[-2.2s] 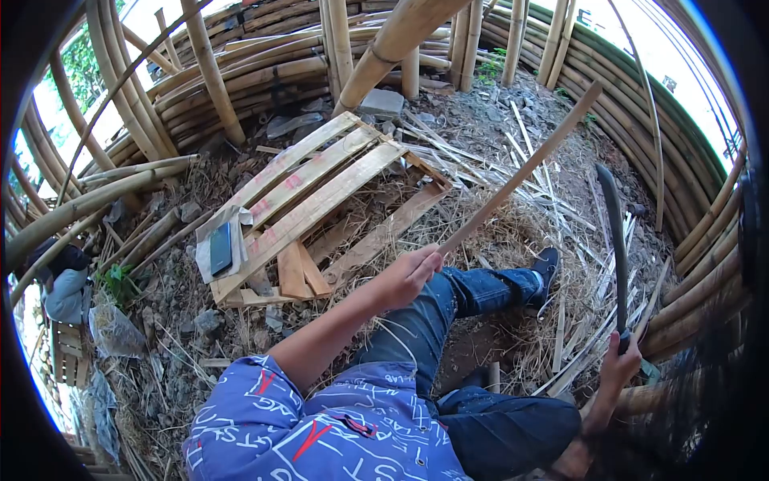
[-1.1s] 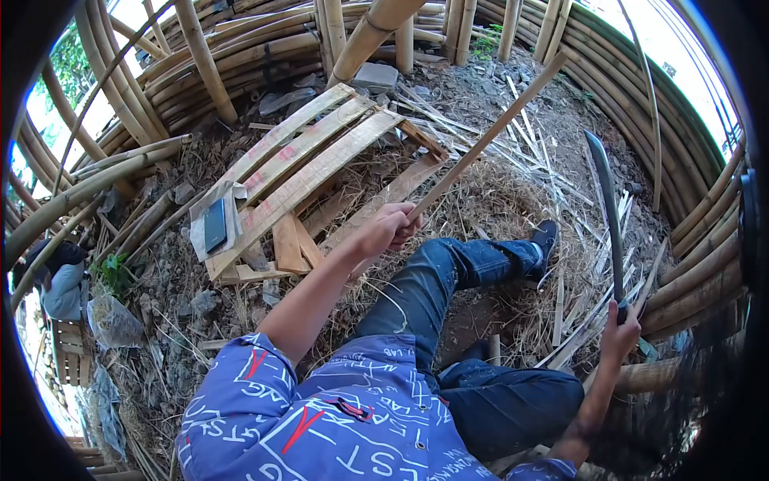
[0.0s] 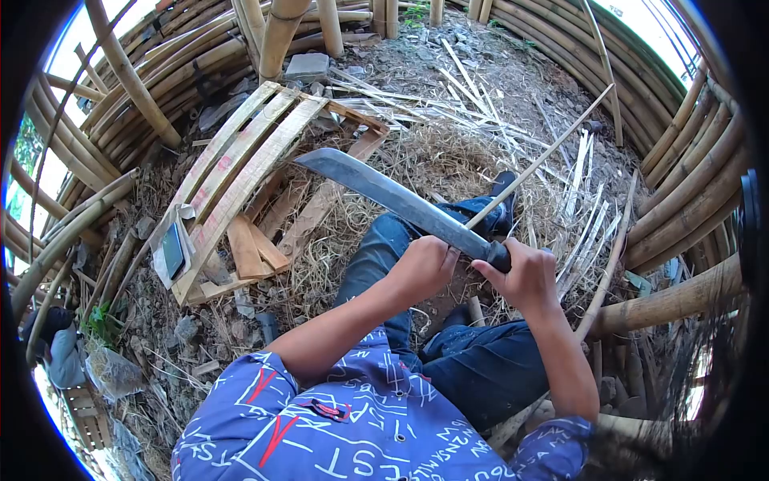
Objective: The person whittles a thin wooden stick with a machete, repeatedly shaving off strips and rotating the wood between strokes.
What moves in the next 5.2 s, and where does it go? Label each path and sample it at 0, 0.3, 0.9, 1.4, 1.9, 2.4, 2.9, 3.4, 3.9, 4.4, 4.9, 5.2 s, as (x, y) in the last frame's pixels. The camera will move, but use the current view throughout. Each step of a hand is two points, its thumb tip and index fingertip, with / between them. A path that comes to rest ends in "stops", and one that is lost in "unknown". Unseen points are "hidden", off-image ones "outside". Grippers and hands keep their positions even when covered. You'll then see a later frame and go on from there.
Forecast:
thin wooden stick: (526, 172) (526, 177) (514, 180) (514, 181) (500, 186) (467, 210) (435, 191) (410, 187) (426, 165) (438, 164) (436, 166) (431, 159)
machete with dark handle: (411, 206) (418, 207) (460, 185) (449, 191) (426, 198) (379, 217) (354, 195) (453, 119) (329, 204) (367, 193) (368, 192) (355, 193)
left hand: (458, 247)/(447, 256) (461, 244)/(451, 253) (453, 245)/(444, 247) (451, 249)/(439, 252) (432, 262)/(423, 264) (391, 282)/(381, 280) (355, 281)/(351, 280) (338, 280)/(334, 283) (358, 258)/(354, 256) (390, 239)/(384, 244) (392, 239)/(383, 243) (384, 241)/(377, 242)
right hand: (471, 261)/(507, 258) (479, 258)/(514, 255) (507, 243)/(538, 243) (501, 249)/(534, 250) (483, 261)/(517, 251) (435, 287)/(480, 280) (424, 269)/(480, 259) (496, 210)/(527, 221) (389, 268)/(431, 262) (416, 244)/(446, 241) (417, 244)/(444, 241) (408, 246)/(433, 241)

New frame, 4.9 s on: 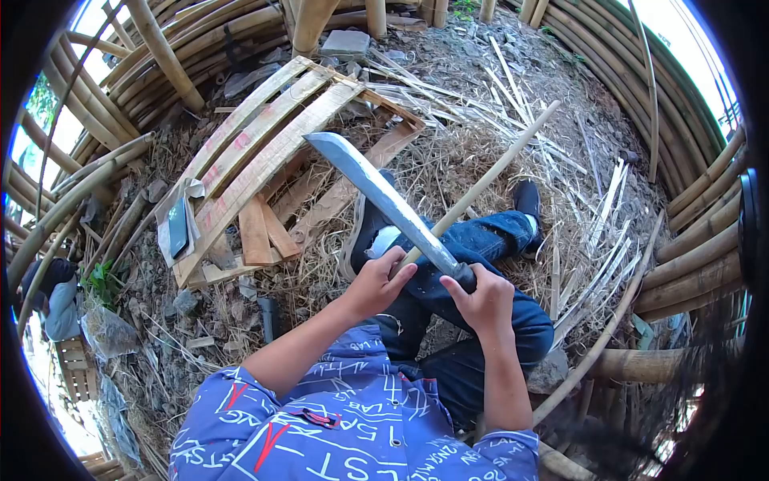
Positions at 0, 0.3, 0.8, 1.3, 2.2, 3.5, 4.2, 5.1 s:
thin wooden stick: (476, 190) (472, 181) (458, 192) (451, 191) (430, 201) (458, 216) (475, 208) (480, 218)
machete with dark handle: (395, 206) (381, 206) (357, 207) (332, 209) (441, 181) (496, 154) (372, 230) (366, 247)
left hand: (414, 263)/(403, 264) (405, 265)/(396, 262) (389, 282)/(369, 267) (371, 270)/(363, 261) (359, 277)/(349, 276) (368, 285)/(359, 282) (387, 284)/(377, 287) (388, 293)/(380, 297)

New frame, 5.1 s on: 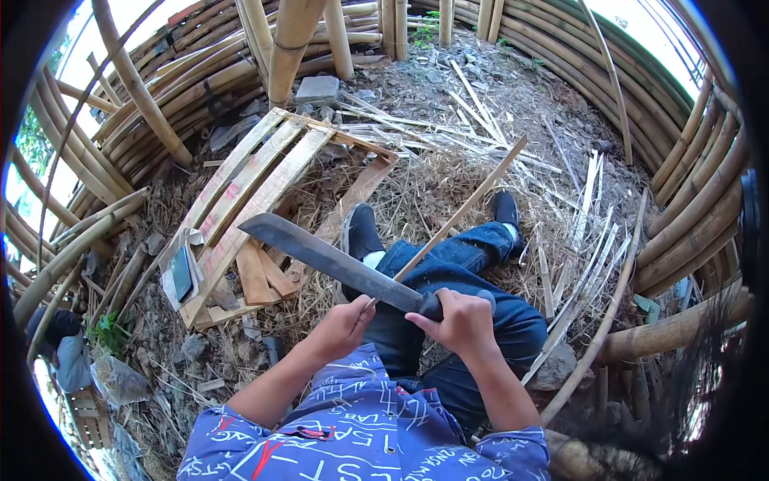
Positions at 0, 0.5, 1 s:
thin wooden stick: (446, 228) (431, 248) (445, 226)
machete with dark handle: (348, 268) (456, 194) (352, 266)
left hand: (374, 306)/(368, 312) (365, 321)/(360, 325) (376, 307)/(374, 311)
right hand: (410, 313)/(443, 301) (479, 262)/(497, 274) (413, 309)/(447, 298)

